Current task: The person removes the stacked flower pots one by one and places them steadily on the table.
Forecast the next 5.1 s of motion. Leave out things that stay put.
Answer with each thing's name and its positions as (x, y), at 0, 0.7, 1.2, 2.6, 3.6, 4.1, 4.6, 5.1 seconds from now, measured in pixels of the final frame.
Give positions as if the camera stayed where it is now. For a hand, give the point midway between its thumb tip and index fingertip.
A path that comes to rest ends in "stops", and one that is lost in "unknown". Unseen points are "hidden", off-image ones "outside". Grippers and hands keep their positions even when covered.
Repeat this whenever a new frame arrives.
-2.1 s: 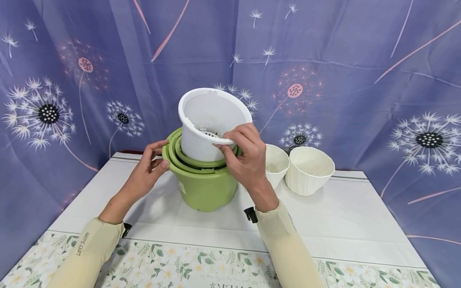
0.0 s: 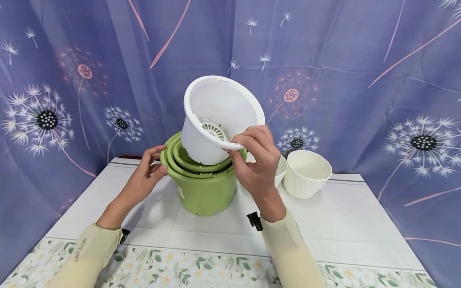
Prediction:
smooth white flower pot with round rim: (220, 122) (225, 120) (237, 121) (260, 127) (280, 131) (296, 133) (315, 133) (330, 135)
right hand: (230, 145) (235, 145) (246, 148) (269, 156) (289, 160) (303, 159) (322, 155) (337, 155)

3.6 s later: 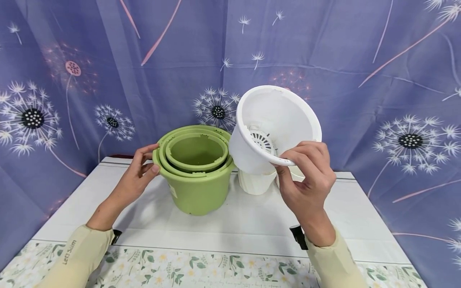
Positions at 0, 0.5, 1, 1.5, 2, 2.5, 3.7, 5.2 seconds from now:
smooth white flower pot with round rim: (272, 130) (288, 132) (306, 132) (321, 134) (330, 134) (344, 133) (371, 138) (367, 147)
right hand: (281, 158) (295, 158) (313, 154) (328, 154) (335, 152) (349, 149) (374, 148) (367, 155)

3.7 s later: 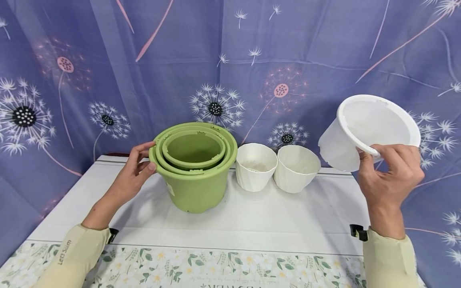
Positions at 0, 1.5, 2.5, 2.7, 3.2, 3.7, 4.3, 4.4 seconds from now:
smooth white flower pot with round rim: (368, 134) (364, 143) (356, 152) (354, 154) (350, 160) (347, 164) (344, 167) (344, 167)
right hand: (371, 144) (364, 151) (356, 159) (354, 162) (350, 166) (349, 168) stops

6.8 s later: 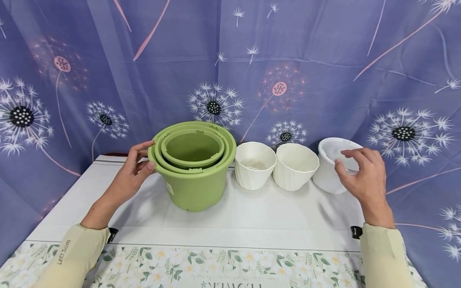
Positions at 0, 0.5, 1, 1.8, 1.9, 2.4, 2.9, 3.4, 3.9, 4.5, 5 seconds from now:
right hand: (343, 156) (339, 153) (334, 153) (328, 152) (327, 152) (321, 154) (311, 155) (304, 155) (297, 156) (284, 154) (274, 153)

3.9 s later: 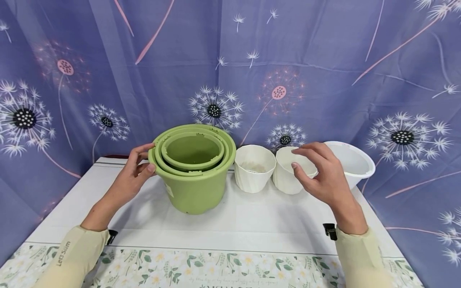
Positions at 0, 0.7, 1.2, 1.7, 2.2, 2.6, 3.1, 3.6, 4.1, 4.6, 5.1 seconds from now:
right hand: (296, 158) (283, 157) (274, 155) (261, 156) (249, 156) (239, 156) (224, 159) (211, 160) (200, 165) (198, 167) (205, 172)

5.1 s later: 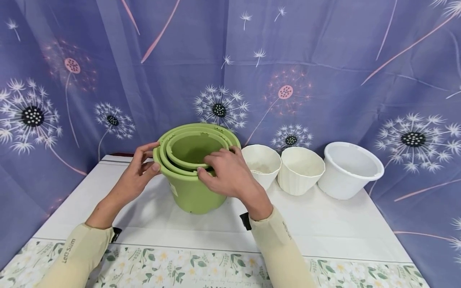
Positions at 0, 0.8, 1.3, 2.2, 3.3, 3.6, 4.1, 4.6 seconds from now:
small green flower pot: (198, 154) (198, 154) (199, 153) (196, 150) (197, 145) (198, 144) (199, 140) (201, 136)
right hand: (210, 172) (207, 170) (202, 169) (200, 168) (204, 163) (205, 160) (207, 158) (208, 155)

